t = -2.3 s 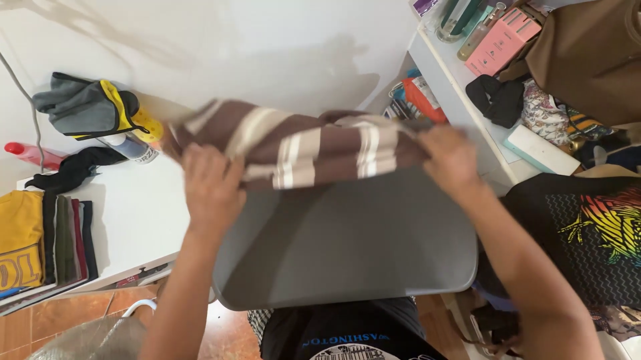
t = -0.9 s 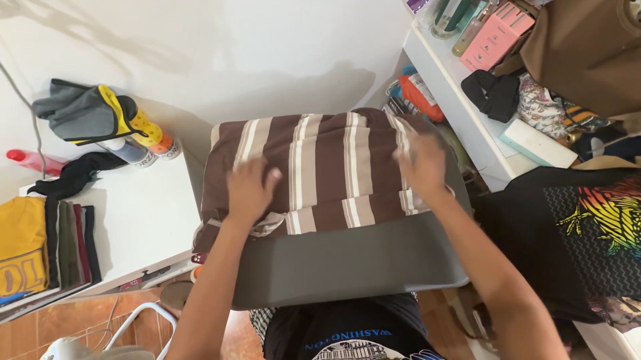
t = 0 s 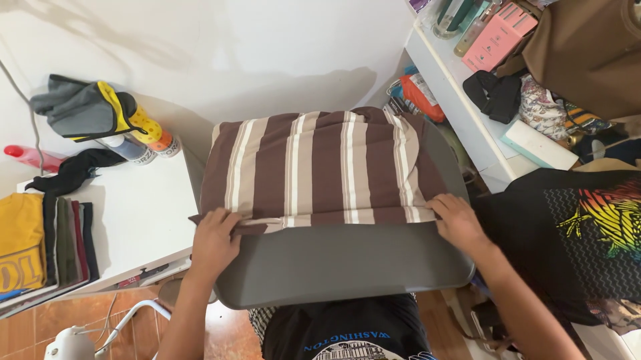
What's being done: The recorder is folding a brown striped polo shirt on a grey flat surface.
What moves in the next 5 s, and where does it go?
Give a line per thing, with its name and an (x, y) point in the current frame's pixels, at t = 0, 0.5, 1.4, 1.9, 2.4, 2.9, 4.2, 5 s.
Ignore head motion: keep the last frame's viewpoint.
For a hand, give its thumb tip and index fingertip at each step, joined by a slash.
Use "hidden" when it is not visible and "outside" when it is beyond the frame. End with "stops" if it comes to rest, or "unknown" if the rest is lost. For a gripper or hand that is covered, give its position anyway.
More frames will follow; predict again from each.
brown striped polo shirt: (322, 170) (332, 145) (323, 121) (324, 150) (324, 155) (326, 168) stops
left hand: (237, 233)/(239, 217) (216, 183)/(220, 160) (208, 135)/(212, 114) (230, 196)/(243, 171) (233, 212)/(244, 188) (226, 238)/(240, 218) (229, 176)/(230, 173) (293, 196)/(286, 170)
right hand: (438, 219)/(429, 207) (465, 149)/(458, 134) (444, 126)/(433, 109) (436, 172)/(422, 162) (437, 175)/(426, 167) (443, 202)/(432, 193) (445, 174)/(440, 163) (400, 187)/(404, 167)

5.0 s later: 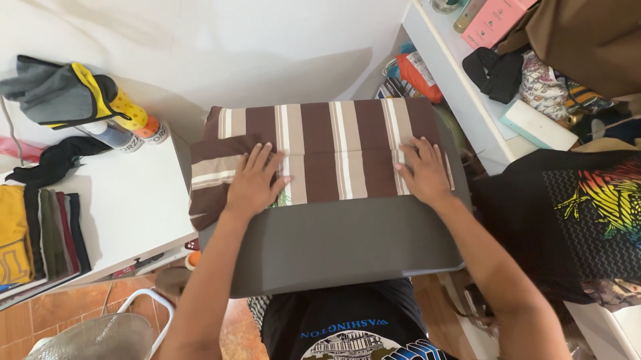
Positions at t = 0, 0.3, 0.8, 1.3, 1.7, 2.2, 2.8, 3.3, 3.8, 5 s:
brown striped polo shirt: (322, 153) (324, 169) (323, 169) (324, 169) (328, 173) (324, 172) (324, 170) (322, 169) (325, 170) (316, 183)
left hand: (289, 178)/(281, 151) (294, 219)/(285, 190) (288, 196)/(286, 189) (319, 222)/(315, 199) (231, 251)/(196, 239) (189, 243)/(190, 239) (196, 220)/(195, 224) (213, 204)/(208, 201) (209, 215)/(201, 208) (260, 233)/(248, 202)
right hand: (398, 167)/(402, 147) (407, 203)/(412, 180) (426, 184)/(427, 182) (340, 220)/(342, 196) (269, 194)/(266, 171) (248, 160)/(251, 151) (265, 203)/(242, 200) (290, 211)/(263, 211) (287, 214)/(263, 208) (391, 204)/(398, 177)

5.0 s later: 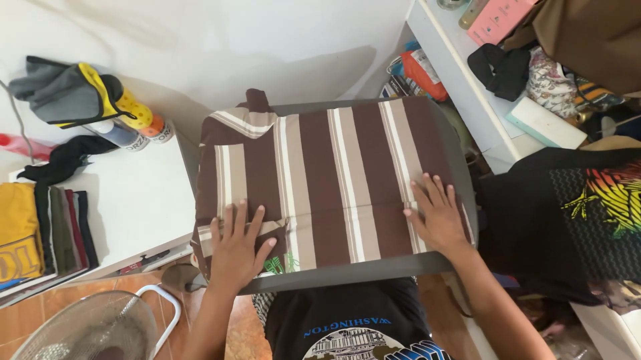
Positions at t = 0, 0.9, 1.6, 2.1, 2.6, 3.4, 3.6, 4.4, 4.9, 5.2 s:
brown striped polo shirt: (329, 188) (326, 187) (327, 190) (330, 191) (334, 194) (328, 190) (327, 192) (329, 197) (343, 199) (346, 198)
left hand: (273, 239)/(260, 207) (323, 189)/(317, 155) (299, 169)/(292, 142) (257, 137)/(270, 113) (255, 133)/(263, 120) (234, 192)/(242, 177) (237, 198)/(249, 185) (325, 217)/(324, 185) (296, 216)/(293, 200) (234, 217)/(242, 196)
right hand: (405, 209)/(412, 182) (325, 184)/(324, 155) (340, 159)/(343, 131) (405, 116)/(397, 103) (412, 120)/(413, 117) (445, 175)/(436, 170) (447, 178)/(434, 173) (414, 179)/(422, 153) (357, 197)/(360, 168) (293, 233)/(285, 208)

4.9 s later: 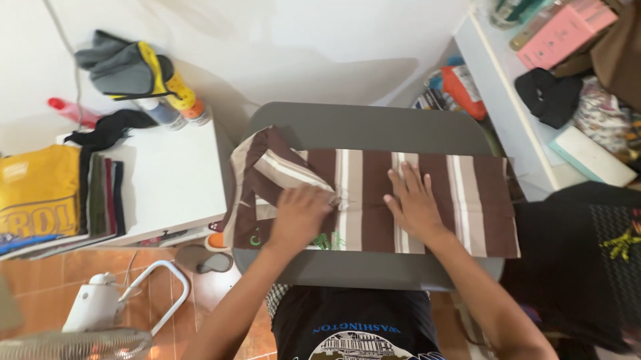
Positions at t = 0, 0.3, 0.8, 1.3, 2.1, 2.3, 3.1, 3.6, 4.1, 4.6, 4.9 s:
brown striped polo shirt: (373, 200) (379, 199) (374, 198) (376, 199) (373, 198) (373, 197) (369, 196) (376, 195) (364, 200) (356, 202) (357, 202)
left hand: (325, 210)/(324, 194) (264, 203)/(275, 183) (293, 217)/(292, 202) (242, 151)/(249, 143) (269, 187)/(263, 167) (275, 203)/(278, 181) (259, 205)/(245, 189) (300, 178)/(287, 156) (315, 186)/(305, 159) (313, 184)/(309, 159) (361, 204)/(359, 175)
right hand: (385, 200)/(392, 172) (320, 227)/(315, 201) (312, 223)/(309, 195) (307, 225)/(288, 211) (306, 213)/(285, 202) (302, 207)/(293, 181) (319, 170)/(313, 156) (310, 188)/(313, 164) (329, 182)/(335, 158) (436, 174)/(465, 159) (370, 188)/(381, 161)

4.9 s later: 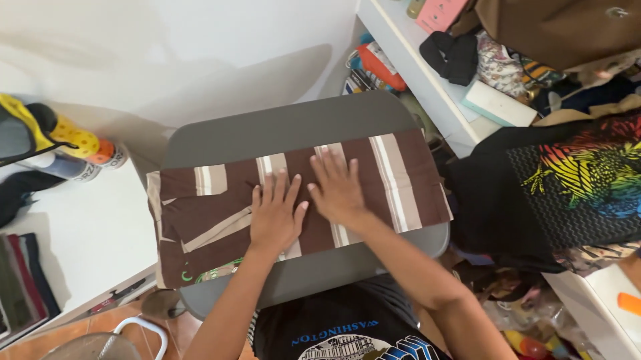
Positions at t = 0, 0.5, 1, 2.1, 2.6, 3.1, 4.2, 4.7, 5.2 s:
brown striped polo shirt: (303, 203) (302, 199) (302, 201) (324, 197) (323, 200) (309, 199) (300, 196) (315, 197) (283, 201)
left hand: (306, 204)/(298, 176) (332, 209)/(326, 181) (346, 211)/(337, 181) (207, 222)/(173, 208) (243, 192)/(219, 174) (252, 197)/(239, 174) (326, 210)/(315, 181) (386, 209)/(377, 181) (316, 184)/(312, 177)
right hand: (314, 185)/(318, 156) (342, 201)/(347, 171) (384, 184)/(399, 157) (270, 214)/(265, 183) (258, 203)/(256, 173) (264, 189)/(260, 163) (412, 174)/(433, 151) (435, 166)/(446, 156) (318, 208)/(317, 186)

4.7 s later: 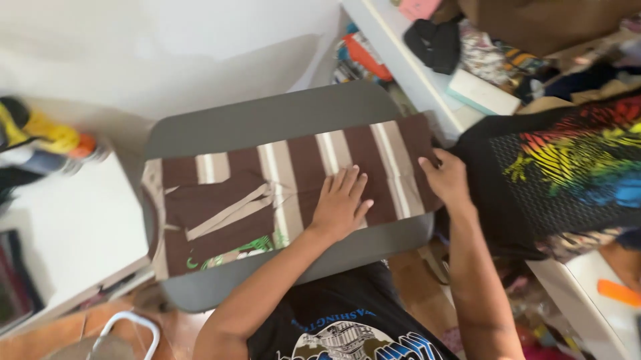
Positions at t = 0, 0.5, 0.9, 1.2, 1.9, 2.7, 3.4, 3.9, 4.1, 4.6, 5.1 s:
brown striped polo shirt: (301, 192) (267, 196) (262, 199) (260, 199) (266, 201) (263, 202) (262, 204) (264, 201) (262, 201) (265, 202) (313, 192)
left hand: (370, 203)/(362, 175) (300, 178)/(297, 172) (294, 191)/(281, 174) (291, 197)/(280, 177) (311, 179)/(293, 150) (326, 212)/(309, 183) (280, 212)/(263, 183) (311, 222)/(286, 184) (309, 222)/(286, 186) (273, 220)/(253, 186) (304, 216)/(287, 190)
right hand: (420, 159)/(432, 149) (302, 203)/(301, 181) (325, 202)/(324, 187) (332, 195)/(331, 181) (320, 163)/(328, 135) (311, 175)/(311, 149) (308, 206)/(314, 172) (295, 180)/(285, 156) (315, 167)/(325, 139) (351, 190)/(368, 158) (378, 162)/(375, 138)

